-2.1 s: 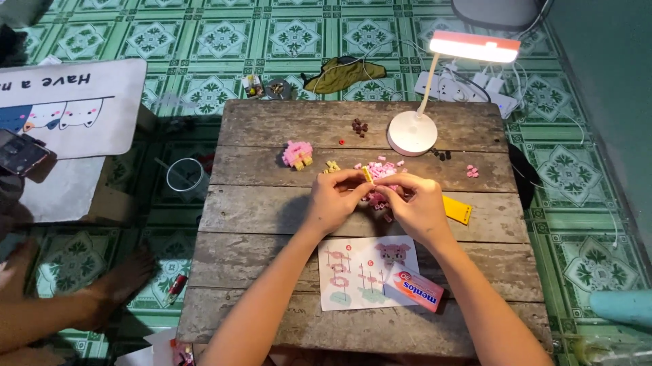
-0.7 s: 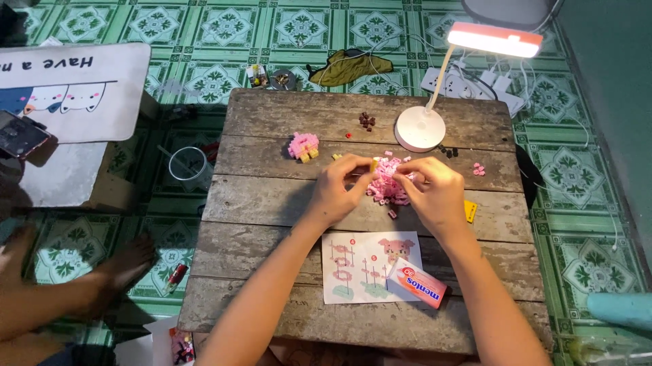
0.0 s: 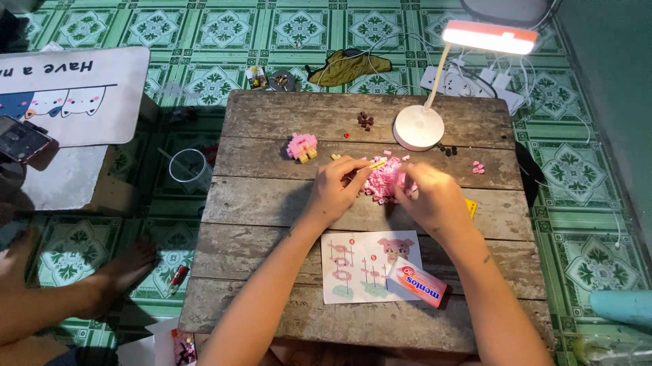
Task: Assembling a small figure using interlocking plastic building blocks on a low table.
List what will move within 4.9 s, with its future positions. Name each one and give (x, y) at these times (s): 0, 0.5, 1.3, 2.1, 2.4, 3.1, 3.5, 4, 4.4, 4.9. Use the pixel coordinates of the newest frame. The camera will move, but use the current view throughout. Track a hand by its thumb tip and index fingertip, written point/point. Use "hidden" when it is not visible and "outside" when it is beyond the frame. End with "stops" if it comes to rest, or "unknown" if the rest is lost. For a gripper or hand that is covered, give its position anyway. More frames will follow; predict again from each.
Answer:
small pink block section: hidden hidden hidden hidden hidden hidden hidden (318, 142) (367, 170) (372, 173)
left hand: (367, 169)/(372, 165) (376, 176)/(380, 171) (374, 176)/(376, 171) (359, 159)/(359, 160) (329, 166)/(331, 160) (310, 157)/(300, 134) (310, 156)/(300, 139) (299, 147)/(286, 121) (363, 173)/(365, 164) (372, 177)/(372, 171)
right hand: (394, 188)/(397, 178) (382, 185)/(380, 179) (381, 200)/(371, 197) (372, 175)/(369, 171) (347, 160)/(348, 159) (321, 151)/(314, 138) (316, 150)/(319, 144) (328, 147)/(323, 142) (372, 176)/(370, 169) (379, 178)/(377, 176)

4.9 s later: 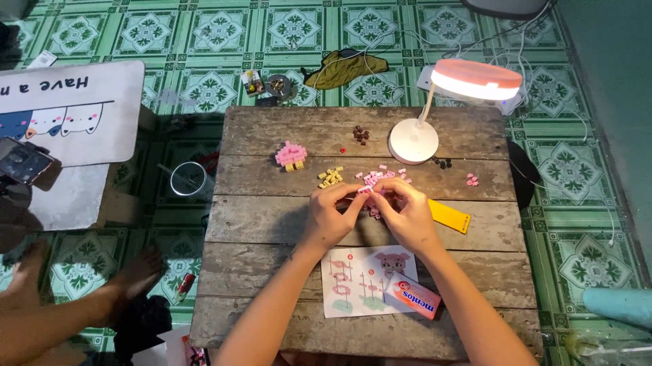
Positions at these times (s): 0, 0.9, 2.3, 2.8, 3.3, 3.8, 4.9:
small pink block section: (367, 190) (368, 194) (377, 191) (380, 191) (370, 179) (341, 159) (319, 153)
left hand: (366, 194)/(366, 188) (370, 196)/(370, 189) (372, 202)/(381, 184) (373, 200)/(382, 183) (365, 190)/(369, 175) (340, 167)/(338, 154) (326, 160)/(317, 149)
right hand: (373, 195)/(371, 192) (373, 202)/(376, 203) (378, 200)/(381, 199) (382, 200)/(383, 198) (375, 185)/(377, 186) (346, 201)/(350, 197) (379, 178)/(380, 174)

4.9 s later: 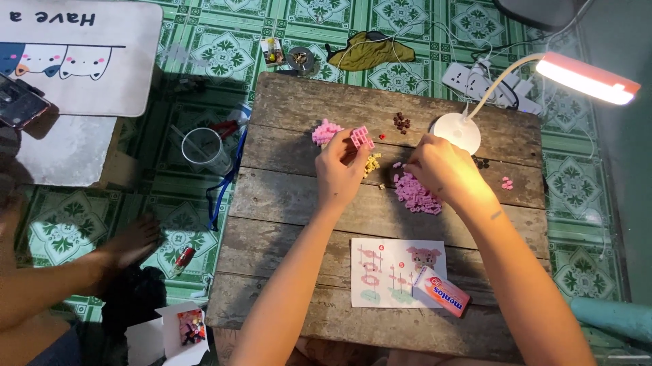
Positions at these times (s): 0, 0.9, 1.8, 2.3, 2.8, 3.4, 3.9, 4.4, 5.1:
small pink block section: (361, 137) (357, 134) (401, 170) (412, 174) (406, 183) (413, 181) stops
left hand: (367, 146)/(359, 133) (364, 143)/(356, 134) (404, 177)/(400, 162) (412, 182)/(410, 167) (406, 180)/(404, 173) (408, 181)/(413, 172) (411, 183)/(417, 177) (415, 187)/(424, 174) (414, 182)/(421, 171)
right hand: (411, 171)/(411, 167) (381, 185)/(388, 182) (410, 188)/(410, 184) (424, 177)/(425, 165) (412, 192)/(412, 188) (418, 182)/(418, 176) (419, 184)/(419, 178) (422, 182)/(421, 180) (420, 179)/(420, 173)

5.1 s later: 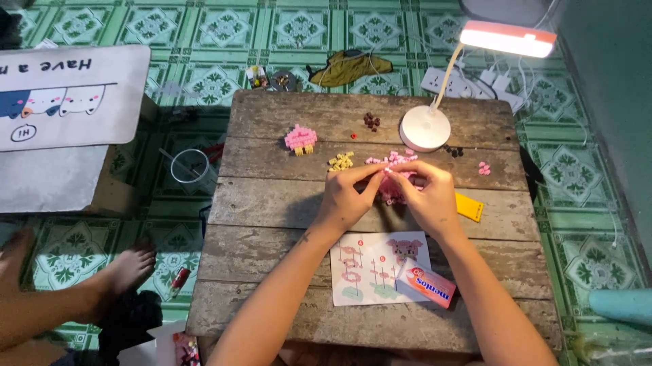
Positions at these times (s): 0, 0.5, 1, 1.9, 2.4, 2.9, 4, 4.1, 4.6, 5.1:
left hand: (384, 172)/(389, 161) (376, 167)/(379, 157) (384, 181)/(392, 159) (388, 181)/(390, 164) (383, 175)/(377, 159) (379, 169)/(375, 157) (380, 167)/(379, 160) (381, 169)/(382, 162) (377, 172)/(379, 166) (374, 169)/(376, 161)

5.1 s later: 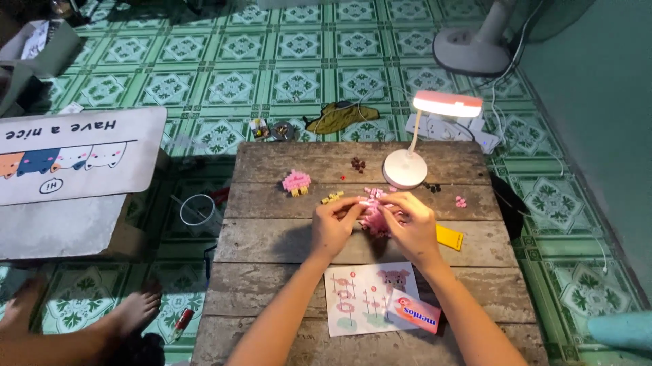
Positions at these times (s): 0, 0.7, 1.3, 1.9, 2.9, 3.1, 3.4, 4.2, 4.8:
pink block figure with yellow legs: (296, 182) (296, 182) (296, 182) (296, 182) (296, 182) (296, 182) (296, 182) (323, 185) (364, 196)
left hand: (361, 205)/(362, 198) (366, 209)/(368, 203) (358, 199)/(360, 194) (358, 220)/(367, 198) (400, 236)/(388, 185) (399, 234)/(387, 183) (388, 220)/(381, 174) (336, 201)/(323, 178) (367, 209)/(365, 181)
right hand: (381, 206)/(378, 200) (368, 218)/(368, 217) (402, 199)/(396, 195) (402, 209)/(391, 201) (413, 203)/(403, 198) (405, 203)/(393, 191) (400, 203)/(387, 193) (390, 201)/(384, 192) (373, 204)/(378, 197)

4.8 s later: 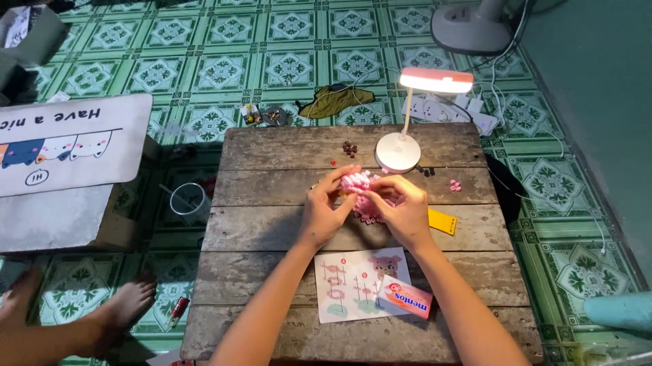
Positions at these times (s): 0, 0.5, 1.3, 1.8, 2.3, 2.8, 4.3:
pink block figure with yellow legs: (356, 183) (340, 179) (334, 185) (339, 188) (340, 189) (341, 192) (303, 171)
yellow brick separator tool: (441, 221) (423, 218) (379, 192) (366, 205) (365, 207) (368, 206) (338, 194)
left hand: (359, 196)/(356, 168) (337, 183)/(333, 170) (326, 176)/(338, 170) (331, 178)/(342, 173) (334, 179)/(345, 175) (335, 179)/(347, 173) (305, 181)/(308, 165)
right hand: (365, 191)/(370, 184) (415, 199)/(420, 196) (375, 195)/(367, 189) (359, 204)/(353, 195) (359, 205)/(350, 199) (360, 206)/(353, 202) (347, 205)/(336, 190)

